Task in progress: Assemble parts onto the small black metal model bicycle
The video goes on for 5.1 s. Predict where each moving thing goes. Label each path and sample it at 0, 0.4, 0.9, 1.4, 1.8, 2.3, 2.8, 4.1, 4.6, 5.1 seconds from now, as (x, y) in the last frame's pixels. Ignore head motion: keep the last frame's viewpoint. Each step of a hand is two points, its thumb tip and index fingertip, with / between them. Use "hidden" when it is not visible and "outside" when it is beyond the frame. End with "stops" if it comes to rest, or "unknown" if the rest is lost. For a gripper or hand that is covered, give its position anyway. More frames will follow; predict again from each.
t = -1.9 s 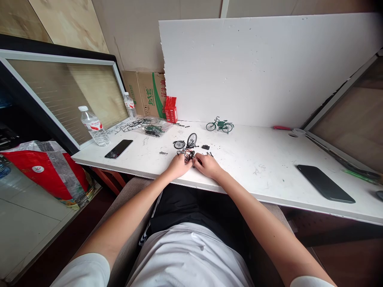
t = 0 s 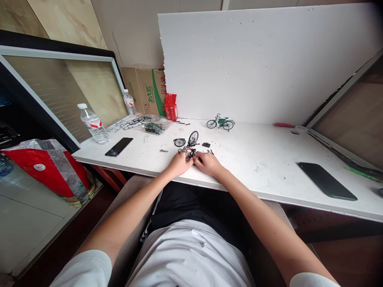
small black metal model bicycle: (191, 147) (191, 148) (191, 147) (187, 144) stops
small thin screwdriver: (199, 158) (200, 158) (199, 156) (201, 146) (197, 146) (198, 148) (198, 149) (196, 150) stops
left hand: (193, 158)/(194, 152) (193, 158)/(193, 152) (193, 159)/(194, 154) (192, 154)/(190, 151) stops
right hand: (194, 158)/(196, 161) (194, 158)/(196, 161) (195, 155)/(195, 159) (201, 150)/(197, 149) (203, 150)/(196, 143) (206, 150)/(197, 149) (204, 150)/(196, 149) (202, 154)/(194, 150) (199, 153)/(194, 155) (198, 152)/(201, 162)

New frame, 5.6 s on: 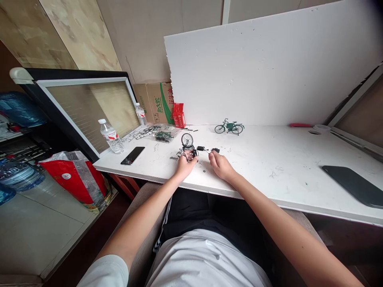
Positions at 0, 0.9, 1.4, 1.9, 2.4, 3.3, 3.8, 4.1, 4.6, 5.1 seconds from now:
small thin screwdriver: (211, 153) (208, 144) (206, 146) (207, 140) (204, 143) (201, 146) (200, 149) (203, 144) (201, 149) hidden
left hand: (198, 156)/(195, 152) (198, 155)/(195, 155) (201, 157)/(197, 156) (201, 157)/(197, 156) (199, 155)/(196, 156) (190, 146)/(190, 151) stops
right hand: (210, 154)/(211, 162) (207, 149)/(207, 148) (204, 152)/(206, 151) (200, 148)/(210, 146) (196, 147)/(205, 149) (203, 152)/(203, 151) (201, 156)/(201, 154) (202, 152)/(205, 151) (200, 156)/(201, 153) unknown

